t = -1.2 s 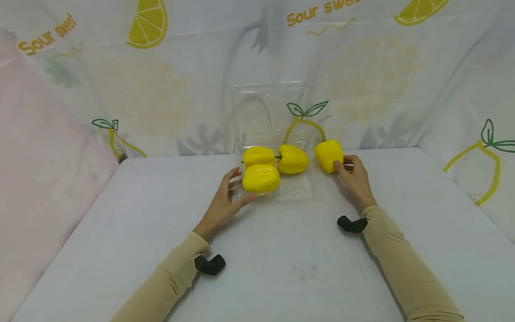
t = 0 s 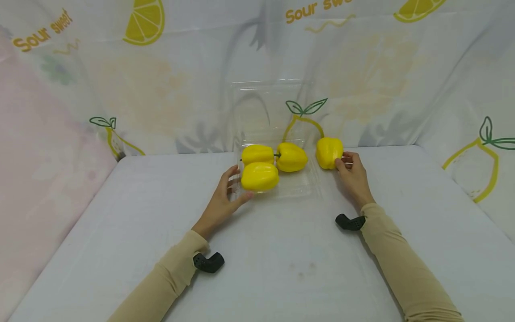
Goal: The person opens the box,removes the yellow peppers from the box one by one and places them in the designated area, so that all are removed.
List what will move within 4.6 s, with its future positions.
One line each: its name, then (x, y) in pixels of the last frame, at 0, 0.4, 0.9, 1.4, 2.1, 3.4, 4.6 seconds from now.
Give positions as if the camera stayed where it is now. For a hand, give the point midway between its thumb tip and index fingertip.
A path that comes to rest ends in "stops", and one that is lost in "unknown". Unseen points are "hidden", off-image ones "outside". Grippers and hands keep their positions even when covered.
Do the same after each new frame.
right hand: (337, 156) (337, 155) (340, 153) (340, 148) (332, 142) (297, 154) (272, 173)

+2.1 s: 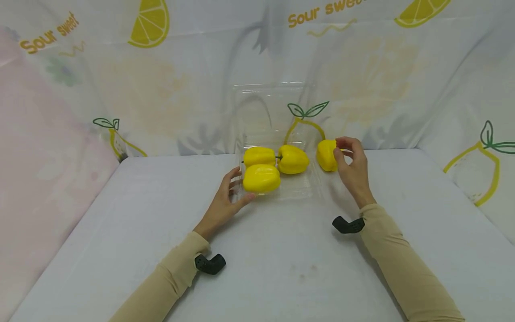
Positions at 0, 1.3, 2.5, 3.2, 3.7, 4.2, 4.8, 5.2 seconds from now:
right hand: (333, 145) (299, 156) (273, 174) (266, 177) stops

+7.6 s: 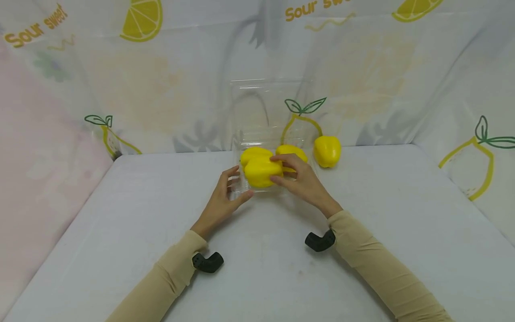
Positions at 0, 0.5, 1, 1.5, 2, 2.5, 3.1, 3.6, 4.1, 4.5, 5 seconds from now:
yellow bell pepper: (263, 172) (263, 172) (265, 170) (268, 169) (269, 168) (276, 160) (286, 149) (292, 145) (298, 141) (303, 139) (312, 135)
left hand: (241, 179) (241, 180) (241, 180) (233, 172) stops
right hand: (266, 170) (267, 171) (269, 168) (273, 168) (275, 167) (281, 162) (293, 154) (300, 149) (307, 146) (312, 143) (320, 140)

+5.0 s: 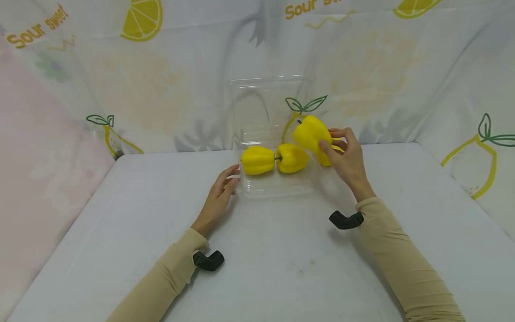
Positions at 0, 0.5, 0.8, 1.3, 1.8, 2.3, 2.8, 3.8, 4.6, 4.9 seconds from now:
yellow bell pepper: (312, 134) (319, 133) (324, 132) (331, 131) (336, 130) (341, 130) (345, 130) (352, 132) (355, 136) (356, 138)
right hand: (321, 139) (327, 137) (331, 137) (338, 132) (342, 131) (347, 131) (353, 131) (360, 133) (363, 136) (364, 138)

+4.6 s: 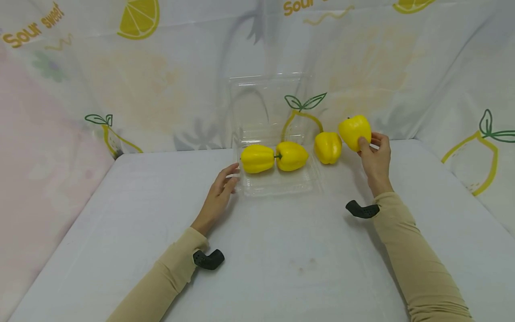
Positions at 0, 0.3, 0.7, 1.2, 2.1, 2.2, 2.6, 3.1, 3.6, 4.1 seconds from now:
yellow bell pepper: (355, 133) (356, 135) (355, 138) (356, 141) stops
right hand: (363, 133) (364, 136) (364, 138) (364, 142) (365, 147) stops

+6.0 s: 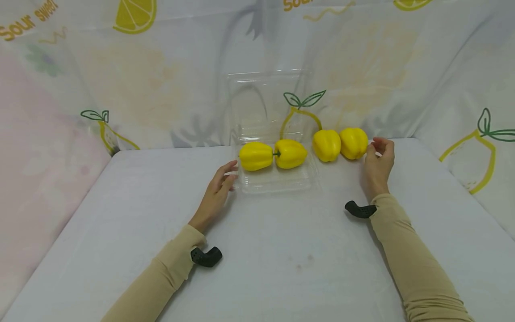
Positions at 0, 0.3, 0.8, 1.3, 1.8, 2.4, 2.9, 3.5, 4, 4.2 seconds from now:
right hand: (369, 140) (367, 139) (364, 137) (359, 135) (353, 133) (343, 134) (334, 137) (321, 139) (307, 145) (304, 147)

